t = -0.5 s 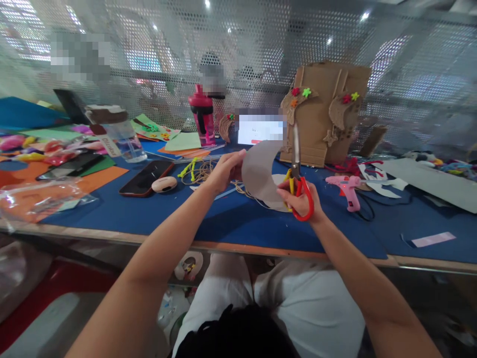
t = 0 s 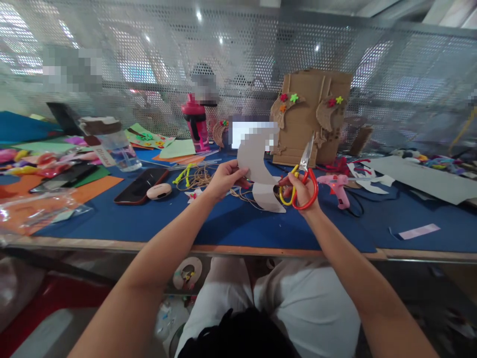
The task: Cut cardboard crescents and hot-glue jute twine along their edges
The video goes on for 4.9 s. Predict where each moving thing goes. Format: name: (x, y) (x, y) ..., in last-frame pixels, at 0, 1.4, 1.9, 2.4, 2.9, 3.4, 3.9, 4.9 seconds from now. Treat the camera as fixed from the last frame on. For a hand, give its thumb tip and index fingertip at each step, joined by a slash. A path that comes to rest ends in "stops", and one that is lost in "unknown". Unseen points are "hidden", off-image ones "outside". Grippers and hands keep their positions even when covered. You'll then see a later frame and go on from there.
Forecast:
red and yellow scissors: (303, 177) (297, 178) (299, 178) (297, 177) (303, 176) (303, 174) (313, 174) (307, 174)
grey cardboard crescent: (253, 156) (254, 160) (254, 160) (216, 140) (203, 167) stops
grey cardboard crescent: (267, 198) (267, 198) (267, 198) (267, 198) (267, 198) (267, 195) (252, 178) (194, 160)
left hand: (251, 170)/(250, 169) (249, 172)/(248, 173) (249, 170)/(248, 170) (213, 152)/(214, 151) (192, 160)/(190, 156) (266, 198)/(259, 176) (244, 166)/(244, 166) (200, 159)/(195, 155)
right hand: (288, 172)/(284, 182) (283, 177)/(281, 184) (284, 176)/(283, 184) (284, 178)/(283, 185) (288, 175)/(284, 183) (288, 175)/(288, 181) (297, 171)/(296, 175) (292, 175)/(289, 179)

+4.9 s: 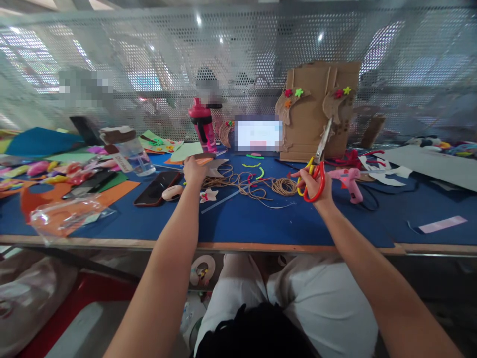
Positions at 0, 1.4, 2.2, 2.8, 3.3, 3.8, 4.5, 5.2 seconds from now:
red and yellow scissors: (316, 169) (309, 173) (316, 170) (288, 172) (257, 160) (259, 165) (264, 176) (264, 176)
grey cardboard crescent: (203, 161) (275, 177) (271, 173) (233, 150) (212, 148) (213, 149) (241, 167) (249, 158)
left hand: (209, 159)/(204, 157) (279, 213)/(291, 212) (261, 171)/(260, 172) (226, 151)/(229, 150) (213, 147)/(217, 146) (215, 148)/(218, 148) (238, 160)/(240, 160) (263, 177)/(262, 175)
right hand: (300, 171)/(297, 175) (289, 177)/(294, 178) (295, 173)/(296, 174) (278, 173)/(278, 173) (250, 163)/(252, 160) (248, 168)/(249, 164) (266, 184)/(268, 185) (274, 175)/(271, 181)

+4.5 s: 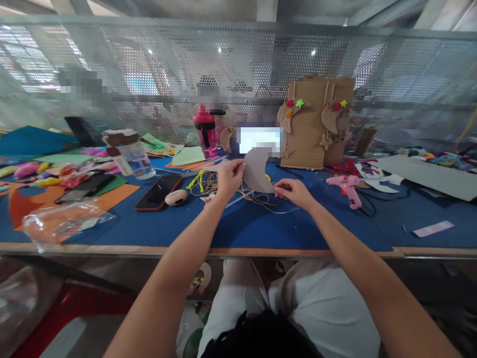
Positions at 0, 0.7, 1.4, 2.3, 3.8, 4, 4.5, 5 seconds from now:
red and yellow scissors: (270, 181) (270, 181) (270, 181) hidden (273, 196) stops
grey cardboard crescent: (255, 172) (260, 163) (224, 137) (226, 138) (232, 136) stops
left hand: (245, 165)/(246, 165) (270, 182)/(268, 180) (243, 161)/(239, 160) (244, 162)/(240, 162) (252, 162)/(250, 163) stops
right hand: (273, 189)/(274, 190) (280, 180)/(276, 186) (264, 186)/(264, 179) unknown

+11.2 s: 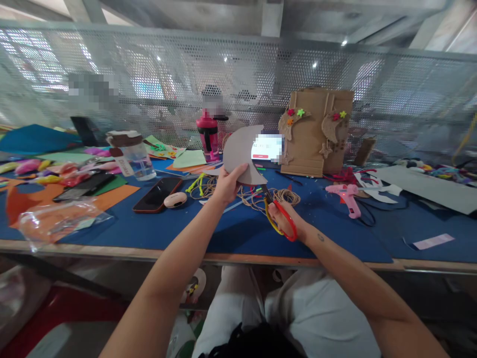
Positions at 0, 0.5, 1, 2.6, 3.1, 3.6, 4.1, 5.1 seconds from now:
red and yellow scissors: (274, 208) (272, 208) hidden (276, 208) (292, 190) stops
grey cardboard crescent: (238, 153) (238, 153) (238, 153) (243, 157) (241, 154) (253, 165) (247, 161) (255, 173)
left hand: (248, 164)/(243, 161) (249, 164)/(244, 161) (249, 164)/(243, 161) (252, 167)/(247, 164) (251, 165)/(253, 164) (259, 173)/(263, 174) (253, 168)/(259, 169) (247, 163)/(253, 166)

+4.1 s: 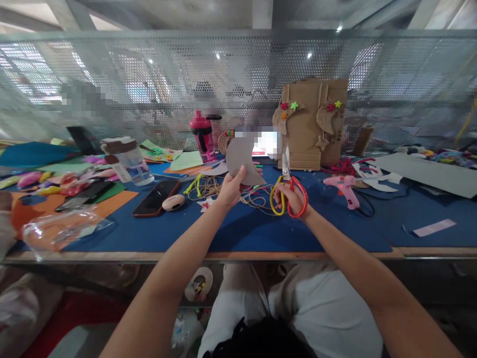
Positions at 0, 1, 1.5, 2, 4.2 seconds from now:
red and yellow scissors: (287, 185) (287, 184) (305, 178) (307, 176) (303, 176)
grey cardboard crescent: (239, 159) (248, 171) (245, 166) (241, 166) (244, 183)
left hand: (245, 166)/(252, 167) (239, 161)/(246, 163) (246, 172)/(243, 164) (240, 173)/(236, 164) (246, 180)/(244, 172)

